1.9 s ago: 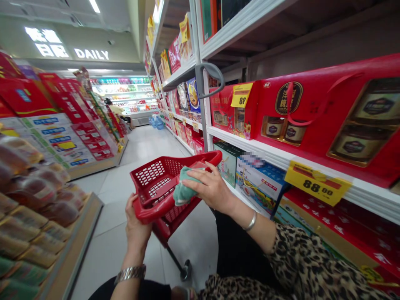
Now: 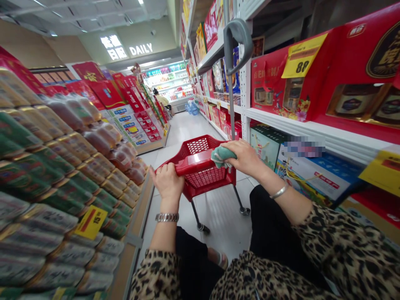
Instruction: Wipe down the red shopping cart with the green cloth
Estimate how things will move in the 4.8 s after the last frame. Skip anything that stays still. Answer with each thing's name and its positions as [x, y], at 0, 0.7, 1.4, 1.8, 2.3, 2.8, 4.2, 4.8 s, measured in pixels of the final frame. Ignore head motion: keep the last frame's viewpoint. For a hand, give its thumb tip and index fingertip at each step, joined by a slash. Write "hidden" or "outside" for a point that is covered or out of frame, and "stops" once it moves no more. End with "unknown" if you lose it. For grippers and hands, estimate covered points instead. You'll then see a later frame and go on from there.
green cloth: [223, 156] [233, 151] [186, 166] [210, 159] [224, 156] [208, 166] [202, 184] [213, 171]
left hand: [178, 171]/[178, 170] [176, 169]/[178, 171] [172, 169]/[171, 170] [164, 171]/[164, 171] [164, 171]/[163, 172] [162, 172]/[153, 161] [178, 172]/[170, 168] [176, 174]/[169, 169]
right hand: [225, 158]/[219, 148] [236, 152]/[229, 143] [192, 165]/[182, 161] [215, 161]/[206, 152] [226, 160]/[219, 148] [211, 168]/[205, 157] [212, 185]/[200, 179] [218, 173]/[209, 158]

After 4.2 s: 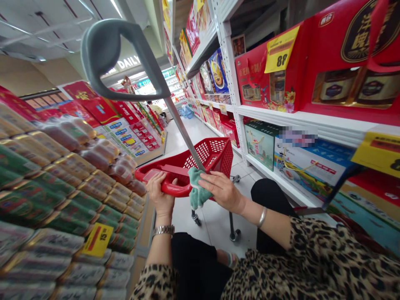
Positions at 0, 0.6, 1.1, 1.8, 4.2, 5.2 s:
red shopping cart: [197, 171] [197, 172] [196, 173] [194, 171] [192, 164] [190, 163]
green cloth: [199, 188] [209, 174] [212, 167] [202, 170] [223, 151] [181, 170]
left hand: [175, 179]/[166, 177] [173, 181]/[165, 178] [168, 183]/[161, 178] [145, 186]/[140, 180] [140, 172]/[143, 177] [139, 175]/[144, 178]
right hand: [208, 188]/[195, 184] [214, 175]/[203, 162] [217, 169]/[205, 164] [207, 171]/[200, 169] [225, 153]/[219, 145] [184, 170]/[177, 164]

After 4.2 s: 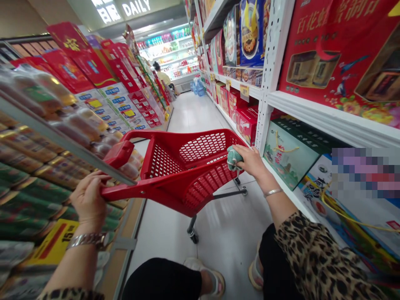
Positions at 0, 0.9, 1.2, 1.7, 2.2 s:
red shopping cart: [186, 171] [183, 170] [181, 172] [179, 173] [177, 171]
green cloth: [234, 158] [168, 181] [146, 194] [169, 208] [186, 212]
left hand: [98, 182]/[105, 187] [94, 188]/[106, 190] stops
right hand: [236, 161]/[230, 148] [172, 182]/[163, 172] [157, 202]/[142, 200] [177, 217]/[168, 221] [191, 218]/[186, 221]

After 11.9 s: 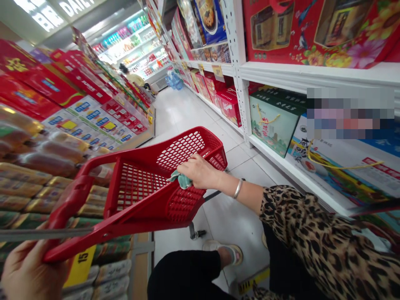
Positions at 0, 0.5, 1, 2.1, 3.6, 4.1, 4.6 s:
red shopping cart: [159, 185] [159, 193] [169, 194] [188, 192] [195, 194] stops
green cloth: [181, 178] [186, 183] [186, 193] [220, 165] [176, 192] [174, 192] [178, 194]
right hand: [189, 176]/[182, 175] [197, 181]/[188, 182] [196, 191]/[182, 191] [226, 163]/[214, 160] [176, 194]/[173, 183] [176, 194]/[172, 186] [183, 193]/[173, 188]

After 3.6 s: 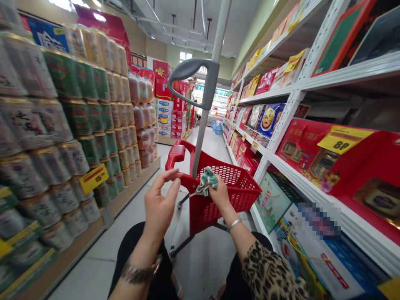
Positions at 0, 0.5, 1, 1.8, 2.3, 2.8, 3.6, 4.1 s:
red shopping cart: [216, 190] [215, 187] [214, 189] [210, 186] [210, 183] [206, 179] [200, 174] [202, 174]
green cloth: [207, 181] [206, 180] [206, 183] [224, 187] [231, 188] [214, 173] [209, 174] [209, 174]
left hand: [178, 178]/[179, 170] [175, 180]/[172, 164] [178, 160]/[166, 156] [175, 164]/[171, 154] [176, 162]/[174, 153] unknown
right hand: [207, 181]/[208, 176] [207, 182]/[207, 177] [209, 185]/[207, 178] [233, 189]/[224, 182] [240, 189]/[231, 183] [218, 177]/[213, 175] [214, 184]/[206, 175] [206, 186]/[207, 172]

